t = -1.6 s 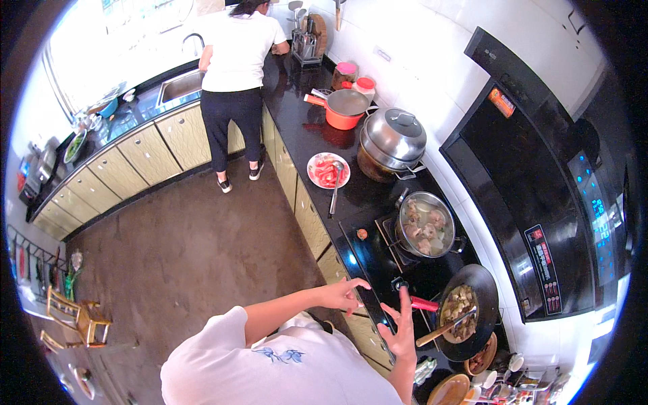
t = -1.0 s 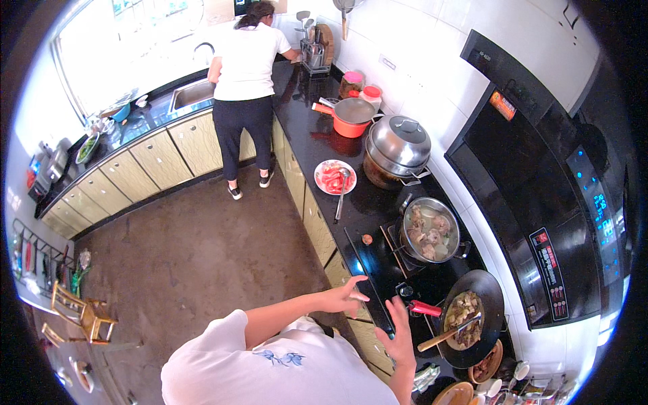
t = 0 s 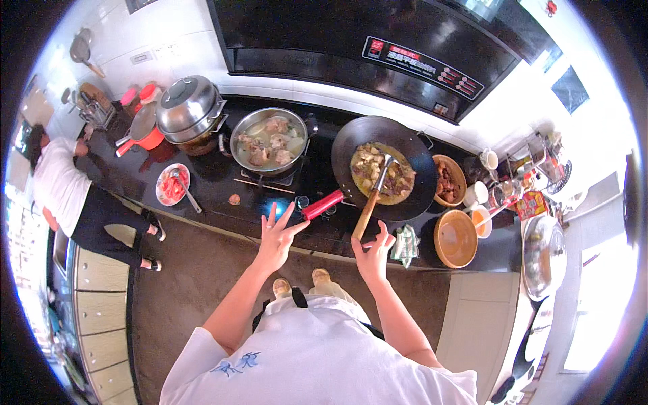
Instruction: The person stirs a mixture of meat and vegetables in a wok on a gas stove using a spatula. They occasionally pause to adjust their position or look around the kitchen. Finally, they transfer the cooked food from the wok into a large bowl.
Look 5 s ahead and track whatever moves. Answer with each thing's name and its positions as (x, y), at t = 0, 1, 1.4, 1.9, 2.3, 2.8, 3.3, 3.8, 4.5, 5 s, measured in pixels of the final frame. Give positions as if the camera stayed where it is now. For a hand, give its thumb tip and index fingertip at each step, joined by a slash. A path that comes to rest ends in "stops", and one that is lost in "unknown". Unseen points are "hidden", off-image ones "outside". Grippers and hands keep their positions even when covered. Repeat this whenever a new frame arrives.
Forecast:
metal spatula with wooden handle: (373, 197) (436, 209) (434, 236) (409, 204) (405, 211) (423, 222) (430, 220) (416, 181) (428, 196) (433, 206)
left hand: (293, 236)/(306, 224) (311, 227)/(307, 204) (316, 223)/(318, 202) (321, 227)/(322, 207) (326, 233)/(327, 214) (329, 237)/(330, 217) (330, 220)/(328, 198) (314, 209)/(314, 199) (319, 209)/(317, 197) (323, 209)/(317, 198)
right hand: (354, 241)/(380, 221) (449, 253)/(457, 233) (445, 275)/(450, 257) (409, 240)/(416, 224) (407, 247)/(413, 231) (424, 265)/(432, 249) (442, 258)/(444, 240) (422, 210)/(424, 193) (442, 234)/(444, 216) (448, 246)/(450, 229)

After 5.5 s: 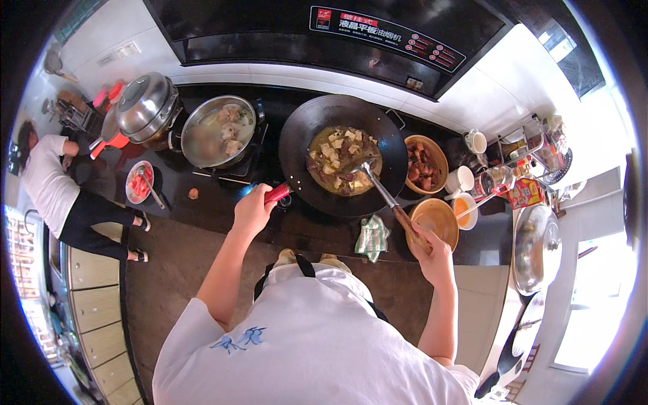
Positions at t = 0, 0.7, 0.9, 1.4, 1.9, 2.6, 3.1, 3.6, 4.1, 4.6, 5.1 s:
metal spatula with wooden handle: (392, 204) (419, 222) (405, 211) (395, 208) (394, 181) (382, 177) (364, 186) (359, 190) (370, 185) (365, 211) (363, 207)
left hand: (274, 202)/(268, 189) (274, 202)/(268, 191) (274, 202)/(267, 191) (275, 201)/(268, 190) (275, 201)/(268, 190) (275, 202)/(269, 191) (273, 202)/(269, 190) (272, 201)/(261, 186) (285, 208)/(270, 209) (290, 218)/(282, 212) (291, 218)/(282, 212)
right hand: (416, 246)/(418, 226) (446, 266)/(446, 244) (429, 254)/(431, 234) (417, 254)/(420, 233) (404, 225)/(410, 207) (384, 216)/(391, 201) (365, 225)/(376, 209) (354, 238)/(370, 220) (379, 226)/(386, 207) (392, 256)/(391, 234) (391, 249)/(388, 227)

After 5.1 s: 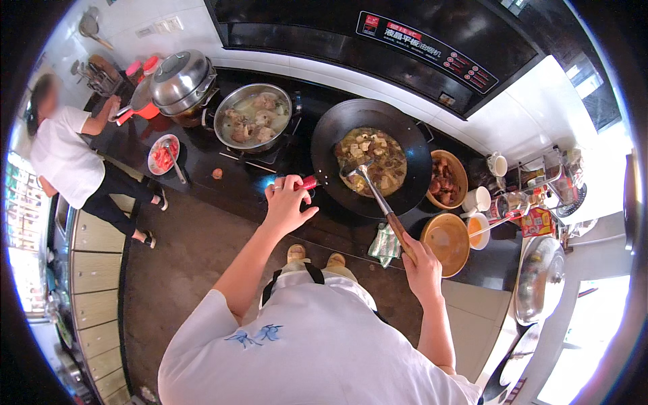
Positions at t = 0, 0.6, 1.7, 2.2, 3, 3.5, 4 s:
metal spatula with wooden handle: (387, 210) (385, 198) (400, 202) (384, 197) stops
left hand: (313, 211)/(305, 203) (315, 211)/(306, 204) (310, 204)/(305, 184) (300, 202)/(303, 191) (333, 234)/(343, 227) (351, 240)/(357, 207) (324, 195)/(364, 216)
right hand: (406, 254)/(407, 233) (400, 246)/(403, 225) (403, 247)/(411, 229) (380, 238)/(393, 221) (379, 244)/(374, 228) (364, 246)/(364, 222) (355, 249)/(364, 218)

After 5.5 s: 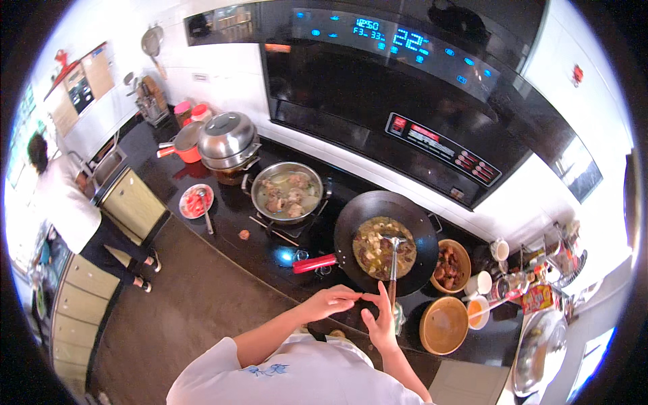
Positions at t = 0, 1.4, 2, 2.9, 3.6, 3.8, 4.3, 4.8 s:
left hand: (350, 307)/(358, 294) (360, 302)/(364, 284) (358, 312)/(363, 298) (351, 315)/(355, 310) (355, 306)/(355, 280) (361, 319)/(370, 298) stops
right hand: (360, 311)/(379, 282) (362, 314)/(373, 296) (360, 316)/(376, 295) (357, 311)/(371, 298) (350, 323)/(366, 293) (365, 311)/(380, 292) (362, 313)/(365, 309) (366, 314)/(386, 292)

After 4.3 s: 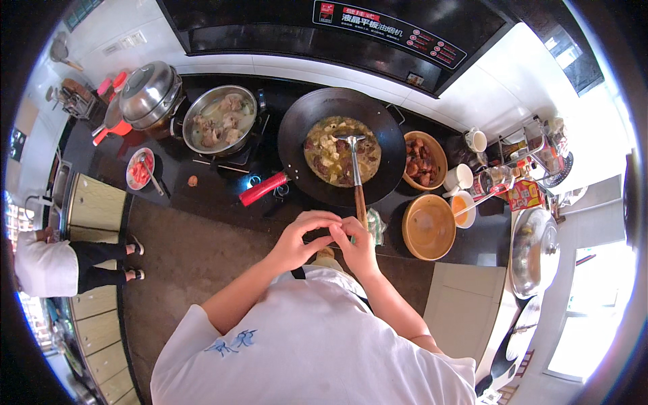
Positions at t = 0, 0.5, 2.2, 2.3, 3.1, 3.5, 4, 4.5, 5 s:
left hand: (329, 237)/(332, 224) (331, 239)/(335, 220) (334, 237)/(337, 222) (335, 239)/(339, 224) (322, 224)/(324, 214) (320, 231)/(324, 230) (314, 227)/(310, 193) (331, 242)/(306, 185) (322, 229)/(302, 186)
right hand: (330, 233)/(332, 228) (334, 234)/(351, 203) (335, 227)/(337, 227) (336, 226)/(340, 225) (323, 237)/(325, 225) (317, 240)/(330, 202) (332, 227)/(352, 198) (334, 218)/(325, 213) (334, 224)/(341, 199)

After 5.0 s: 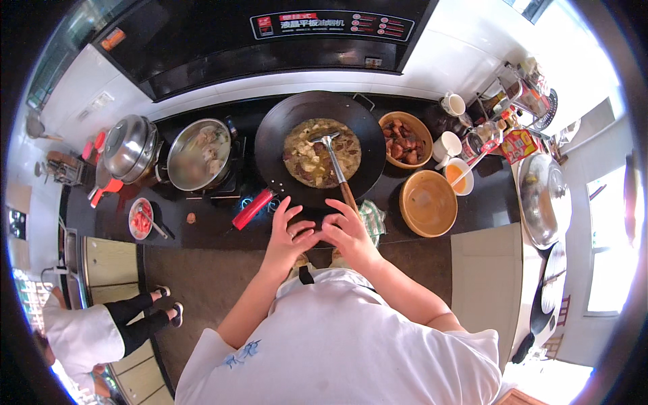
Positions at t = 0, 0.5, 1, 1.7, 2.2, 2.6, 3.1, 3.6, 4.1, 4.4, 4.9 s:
metal spatula with wooden handle: (341, 179) (341, 179) (341, 179) (341, 179) (344, 180) (358, 137) (396, 142) (349, 163) (329, 195) (326, 212) (329, 197)
left hand: (315, 234)/(287, 198) (309, 234)/(314, 218) (317, 238)/(326, 235) (309, 232)/(318, 230) (280, 213)/(276, 198) (271, 201)/(266, 189) (271, 203)/(257, 190) stops
right hand: (324, 226)/(327, 201) (313, 247)/(309, 234) (319, 243)/(315, 232) (318, 254)/(310, 244) (368, 221)/(349, 216) (375, 161)/(370, 154) (422, 123)/(420, 126) (365, 175)/(364, 166) (354, 231)/(344, 221) (357, 249)/(345, 240) (347, 237)/(331, 223)

